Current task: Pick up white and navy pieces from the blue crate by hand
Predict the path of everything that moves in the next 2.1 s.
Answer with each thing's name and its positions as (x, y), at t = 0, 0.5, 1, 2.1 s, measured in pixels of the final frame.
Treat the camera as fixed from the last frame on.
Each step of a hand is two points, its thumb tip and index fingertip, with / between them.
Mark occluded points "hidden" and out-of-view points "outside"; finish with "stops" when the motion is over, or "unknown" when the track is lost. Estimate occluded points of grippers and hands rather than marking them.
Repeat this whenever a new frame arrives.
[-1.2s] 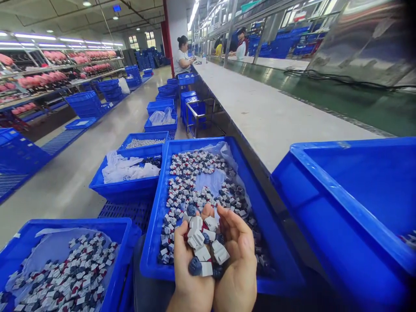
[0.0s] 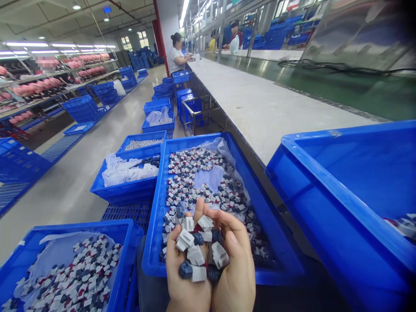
handful of white and navy pieces: (200, 249) (198, 248) (200, 241) (185, 236)
left hand: (182, 225)/(197, 210) (207, 236)/(206, 215) unknown
right hand: (229, 229)/(219, 215) (243, 232)/(229, 215) (236, 221)/(223, 210) (205, 235)/(197, 222)

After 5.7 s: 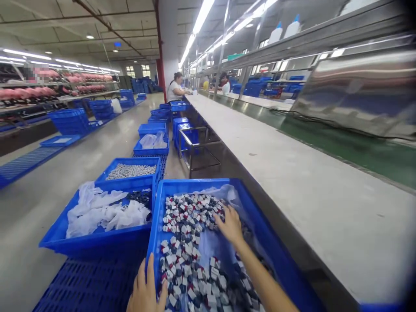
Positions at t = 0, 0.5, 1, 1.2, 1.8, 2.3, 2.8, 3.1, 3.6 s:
left hand: (160, 276)/(152, 253) (158, 275)/(153, 255) (155, 281)/(148, 257) (171, 311)/(173, 278) outside outside unknown
right hand: (218, 216)/(223, 208) (172, 214)/(174, 207) outside outside/(200, 309) outside/(210, 306) outside outside outside outside

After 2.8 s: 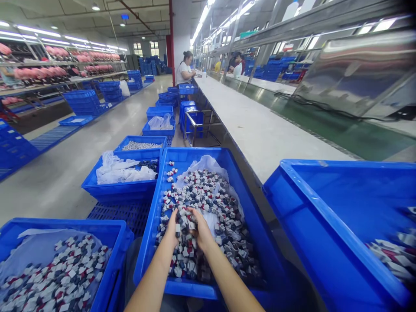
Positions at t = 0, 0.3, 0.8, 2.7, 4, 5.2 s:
handful of white and navy pieces: (186, 225) (178, 208) (194, 224) (185, 229) (179, 228) (181, 234)
right hand: (190, 209)/(187, 208) (187, 213)/(188, 199) (220, 221)/(212, 204) (219, 226)/(216, 208) (191, 249)/(190, 244) (183, 262)/(183, 231)

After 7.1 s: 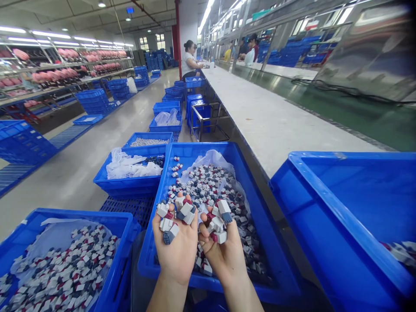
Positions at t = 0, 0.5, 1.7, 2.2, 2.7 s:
handful of white and navy pieces: (194, 219) (203, 223) (218, 232) (204, 242) (218, 235)
left hand: (162, 209)/(170, 211) (186, 209)/(197, 206) (189, 216)/(197, 212) (184, 212)/(200, 214) (208, 221)/(201, 209)
right hand: (222, 211)/(210, 207) (224, 216)/(214, 209) (249, 229)/(240, 219) (211, 259)/(208, 239) unknown

